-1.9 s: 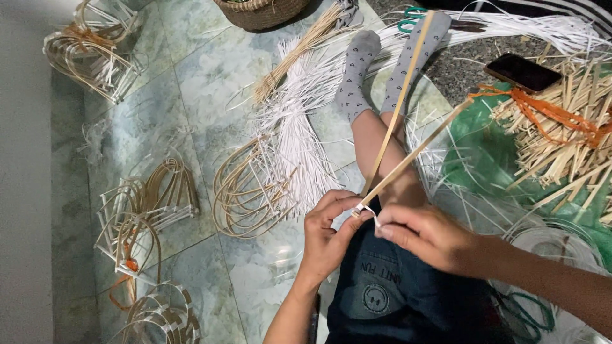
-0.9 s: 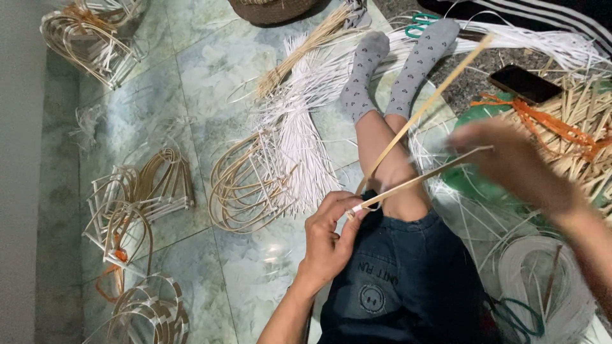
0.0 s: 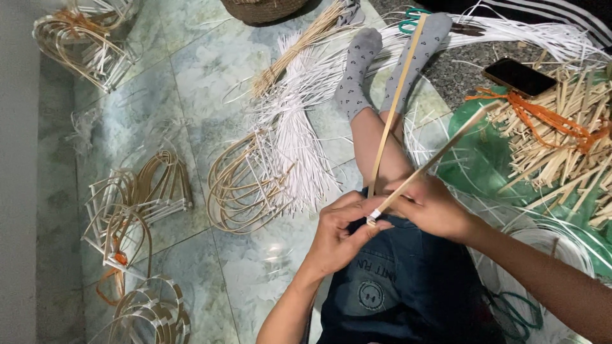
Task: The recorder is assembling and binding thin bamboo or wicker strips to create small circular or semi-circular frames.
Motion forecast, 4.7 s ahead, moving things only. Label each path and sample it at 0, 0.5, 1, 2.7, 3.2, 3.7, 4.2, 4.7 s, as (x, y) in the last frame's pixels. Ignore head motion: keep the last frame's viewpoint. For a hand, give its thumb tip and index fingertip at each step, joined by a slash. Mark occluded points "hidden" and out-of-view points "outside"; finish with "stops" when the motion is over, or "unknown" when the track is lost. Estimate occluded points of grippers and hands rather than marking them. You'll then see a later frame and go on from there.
bamboo frame with curved strip and crossbar: (377, 166) (374, 165) (372, 164) hidden hidden (347, 141) (362, 140) (264, 137)
long white binding strip: (374, 216) (400, 217) (389, 189) (398, 183) (379, 250) (445, 311) (388, 182) (383, 198)
left hand: (386, 230)/(387, 201) (395, 223)/(395, 200) (390, 215)/(386, 199) unknown
right hand: (388, 203)/(386, 200) (406, 228)/(407, 213) (388, 169)/(401, 169) outside outside (606, 240)/(595, 230) (430, 208)/(417, 212) outside

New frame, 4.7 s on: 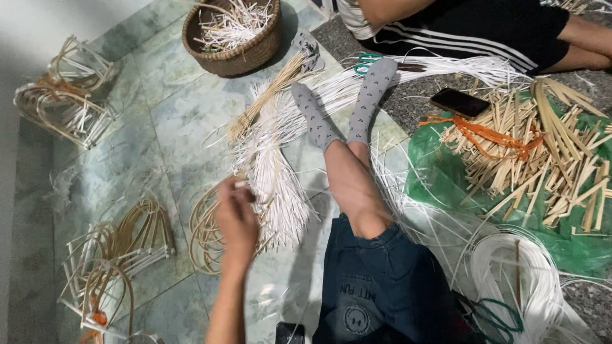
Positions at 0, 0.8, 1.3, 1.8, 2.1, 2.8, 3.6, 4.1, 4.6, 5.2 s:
bamboo frame with curved strip and crossbar: (243, 168) (287, 176) (344, 190) (352, 212) (357, 207) (341, 190) (326, 181) (348, 180) (338, 178) (342, 176)
long white binding strip: (354, 215) (362, 215) (384, 210) (385, 224) (372, 213) (391, 197) (380, 237) (364, 233) (380, 221) (370, 240)
left hand: (241, 190)/(242, 180) (340, 210)/(342, 192) (363, 252)/(366, 246) (368, 254)/(374, 248) (360, 240)/(362, 234) (362, 261)/(367, 252) (340, 233)/(342, 224) (348, 248)/(352, 236) (349, 256)/(353, 246) (349, 248)/(354, 240)
right hand: (567, 214)/(554, 193) (378, 235)/(373, 231) (404, 182)/(399, 185) (404, 209)/(399, 214) (388, 206)/(386, 208) (411, 154)/(406, 161) (402, 254)/(403, 263) (409, 223)/(401, 229) (403, 208)/(398, 211) (405, 249)/(407, 261)

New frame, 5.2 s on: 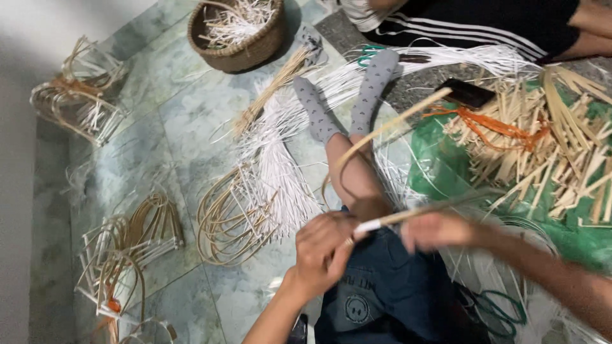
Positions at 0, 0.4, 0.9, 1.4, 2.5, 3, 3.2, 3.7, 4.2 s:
bamboo frame with curved strip and crossbar: (342, 161) (320, 173) (328, 166) (348, 164) (333, 170) (316, 169) (335, 176) (339, 177) (337, 171)
long white binding strip: (373, 226) (365, 247) (398, 194) (397, 202) (386, 193) (376, 198) (370, 217) (382, 205) (344, 231)
left hand: (351, 235)/(356, 226) (337, 226)/(345, 191) (306, 195)/(307, 184) (357, 204)/(367, 183) (378, 232)/(372, 224) (367, 230)/(363, 221) (356, 228)/(360, 215) (361, 229)/(362, 215) (332, 223)/(334, 196)
right hand: (409, 233)/(412, 245) (386, 284)/(408, 307) (404, 212)/(404, 219) (444, 205)/(437, 184) (401, 166)/(394, 165) (398, 179)/(391, 179) (404, 212)/(400, 220) (404, 187)/(398, 196) (376, 262)/(369, 250)

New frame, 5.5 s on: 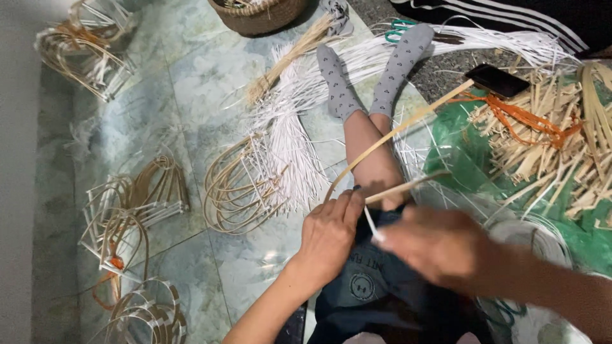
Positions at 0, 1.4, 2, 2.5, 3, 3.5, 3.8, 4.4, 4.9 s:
long white binding strip: (371, 223) (383, 217) (384, 246) (382, 243) (383, 228) (370, 205) (397, 194) (383, 214) (386, 221)
left hand: (351, 220)/(360, 194) (356, 220)/(364, 194) (353, 221)/(364, 195) (355, 218)/(363, 196) (350, 216)/(360, 193) (317, 197)/(325, 182) (334, 204)/(345, 182) (360, 220)/(363, 198) (368, 222)/(370, 207)
right hand: (393, 237)/(384, 232) (402, 228)/(399, 232) (408, 274)/(399, 276) (401, 270)/(393, 275) (401, 245)/(404, 257) (471, 267)/(452, 248) (495, 261)/(491, 248) (393, 218)/(391, 215) (409, 227)/(402, 229)

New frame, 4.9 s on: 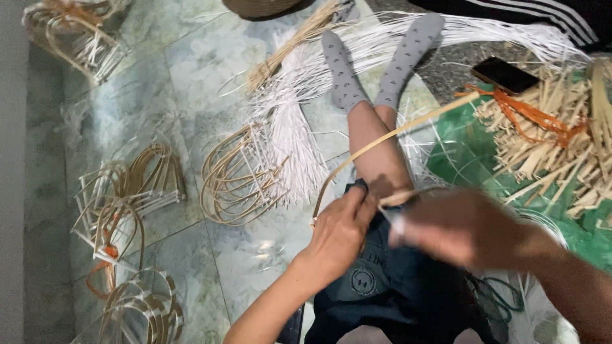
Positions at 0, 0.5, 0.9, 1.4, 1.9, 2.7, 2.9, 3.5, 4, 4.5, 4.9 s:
bamboo frame with curved strip and crossbar: (351, 159) (345, 163) (352, 170) (360, 172) (352, 169) (358, 169) (358, 171) (347, 164) (351, 166) stops
long white binding strip: (389, 218) (387, 222) (380, 241) (388, 243) (386, 243) (393, 204) (394, 246) (402, 209) (400, 213) (399, 196) (404, 203)
left hand: (371, 218)/(373, 203) (356, 225)/(368, 198) (351, 219)/(363, 192) (359, 222)/(371, 196) (357, 223)/(370, 195) (384, 225)/(384, 211) (367, 220)/(378, 196) (383, 228)/(385, 213) (376, 222)/(384, 205) (393, 230)/(388, 221) (393, 234)/(393, 220)
right hand: (413, 224)/(405, 226) (408, 234)/(403, 241) (403, 272)/(399, 280) (413, 267)/(407, 274) (408, 267)/(406, 276) (414, 201)/(408, 202) (419, 277)/(416, 284) (422, 209)/(414, 222) (408, 232)/(390, 217) (411, 183)/(411, 192) (423, 187)/(414, 195)

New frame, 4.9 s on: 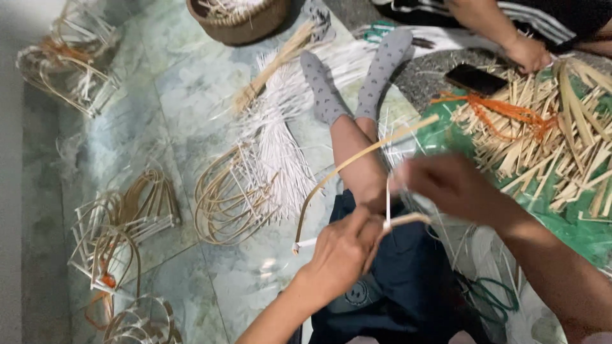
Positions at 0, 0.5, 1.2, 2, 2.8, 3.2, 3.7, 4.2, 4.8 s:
bamboo frame with curved strip and crossbar: (336, 171) (328, 170) (333, 180) (325, 180) (325, 180) (326, 185) (313, 187) (319, 186) (328, 188)
long white binding strip: (388, 202) (385, 201) (384, 232) (390, 202) (402, 223) (392, 236) (388, 235) (396, 247) (393, 257)
left hand: (378, 233)/(377, 219) (373, 234)/(372, 223) (360, 230)/(368, 208) (379, 237)/(377, 225) (371, 228)/(378, 211) (368, 238)/(376, 214) (363, 238)/(371, 216) (372, 249)/(383, 220) (363, 244)/(370, 233)
right hand: (404, 184)/(398, 193) (401, 186)/(397, 200) (399, 249)/(401, 260) (402, 187)/(396, 195) (395, 243)/(383, 216) (403, 243)/(395, 243) (406, 249)/(398, 258) (413, 264)/(405, 271) (418, 266)/(434, 289)

